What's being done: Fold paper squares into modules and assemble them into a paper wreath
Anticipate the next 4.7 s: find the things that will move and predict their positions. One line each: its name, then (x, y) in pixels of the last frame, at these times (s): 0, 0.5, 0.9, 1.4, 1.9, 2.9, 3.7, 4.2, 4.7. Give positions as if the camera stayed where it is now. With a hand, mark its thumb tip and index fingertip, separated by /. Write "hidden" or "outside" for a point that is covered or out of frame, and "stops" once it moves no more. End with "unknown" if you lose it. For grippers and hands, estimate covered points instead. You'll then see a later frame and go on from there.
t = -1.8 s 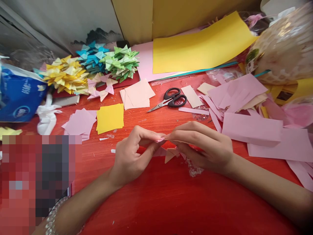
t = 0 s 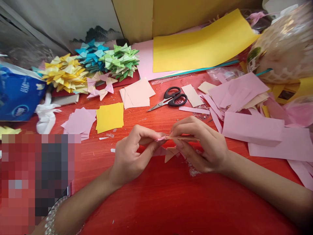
right hand: (176, 142)/(172, 140) (178, 142)/(169, 142) (176, 144)/(167, 143) (179, 134)/(168, 141) (175, 139)/(173, 138) (176, 140)/(171, 141) (176, 138)/(171, 138) (175, 137)/(171, 139) (176, 140)/(171, 143)

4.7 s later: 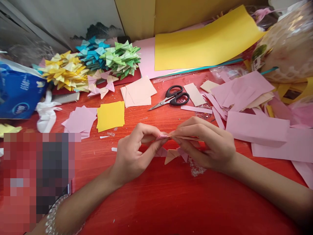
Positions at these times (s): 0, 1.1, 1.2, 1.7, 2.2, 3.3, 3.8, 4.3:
left hand: (163, 142)/(160, 139) (162, 140)/(160, 137) (163, 140)/(160, 138) (162, 141)/(161, 138) (161, 142)/(160, 138) (161, 144)/(162, 141) (161, 146)/(162, 146) (159, 129)/(163, 121)
right hand: (178, 139)/(173, 143) (178, 139)/(173, 143) (178, 139)/(174, 142) (180, 141)/(172, 146) (179, 143)/(172, 147) (179, 141)/(175, 149) (180, 140)/(176, 149) (173, 129)/(169, 115)

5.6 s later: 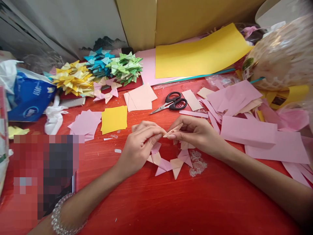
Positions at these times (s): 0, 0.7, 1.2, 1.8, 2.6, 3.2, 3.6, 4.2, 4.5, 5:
pink and peach paper wreath: (169, 151) (172, 137) (173, 141) (173, 141) (173, 143) stops
left hand: (160, 135)/(167, 138) (162, 132)/(157, 120) (161, 135)/(159, 132) (160, 136)/(160, 134) (161, 137)/(161, 135) (160, 138)/(163, 136) stops
right hand: (170, 137)/(173, 135) (177, 125)/(178, 122) (175, 132)/(175, 132) (177, 135)/(173, 139) (178, 135)/(170, 135) (176, 137)/(171, 138) (176, 139)/(175, 139) (177, 139)/(175, 143) (176, 139)/(173, 142) (176, 137)/(171, 140)

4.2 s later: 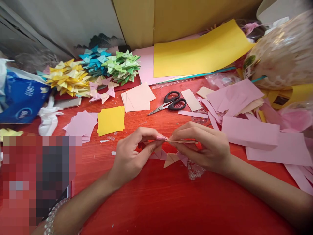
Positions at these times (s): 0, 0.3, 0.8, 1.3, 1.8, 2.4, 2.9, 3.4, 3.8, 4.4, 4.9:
left hand: (159, 143)/(161, 139) (158, 141)/(161, 139) (158, 141)/(161, 140) (159, 140)/(159, 139) (158, 138)/(160, 137) (158, 138)/(160, 137) (158, 136)/(160, 136) (159, 136)/(160, 135) (159, 137)/(160, 135) (160, 137)/(161, 136) (163, 137)/(162, 132)
right hand: (175, 142)/(173, 146) (175, 142)/(171, 146) (175, 140)/(169, 144) (172, 138)/(168, 139) (171, 138)/(167, 138) (172, 138)/(169, 139) (171, 138)/(168, 138) (171, 138)/(168, 137) (170, 139)/(169, 139) (169, 139)/(171, 140) (169, 132)/(167, 136)

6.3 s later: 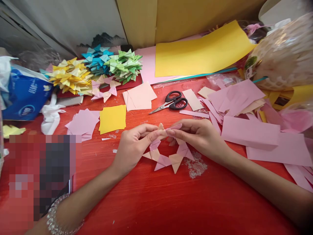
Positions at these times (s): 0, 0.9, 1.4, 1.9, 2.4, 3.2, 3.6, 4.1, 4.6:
pink and peach paper wreath: (168, 147) (163, 140) (165, 147) (163, 145) (159, 137) (100, 92) (103, 88) stops
left hand: (161, 132)/(163, 131) (155, 125)/(159, 127) (159, 131)/(163, 132) (159, 129)/(159, 130) (152, 123)/(155, 125) (82, 86)/(86, 85) (85, 81)/(87, 77) (103, 97)/(104, 94) (102, 99)/(104, 97)
right hand: (171, 132)/(168, 138) (170, 131)/(165, 133) (169, 135)/(169, 142) (169, 133)/(166, 138) (171, 128)/(168, 124) (180, 115)/(173, 111) (177, 120)/(171, 117) (176, 122)/(171, 122) (174, 124)/(170, 127)

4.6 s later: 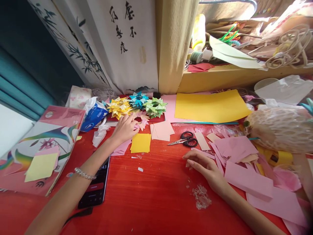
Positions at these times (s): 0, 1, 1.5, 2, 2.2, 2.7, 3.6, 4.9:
left hand: (138, 127)/(138, 125) (144, 125)/(140, 122) (116, 107)/(119, 102) (123, 115)/(128, 104) (123, 113)/(127, 103) (126, 115)/(132, 108) (124, 140)/(126, 136) (118, 143)/(125, 137)
right hand: (189, 160)/(185, 160) (188, 160)/(186, 162) (188, 161)/(185, 165) (187, 162)/(185, 169) (186, 163)/(186, 170) (186, 162)/(185, 170) (186, 167)/(183, 169) unknown

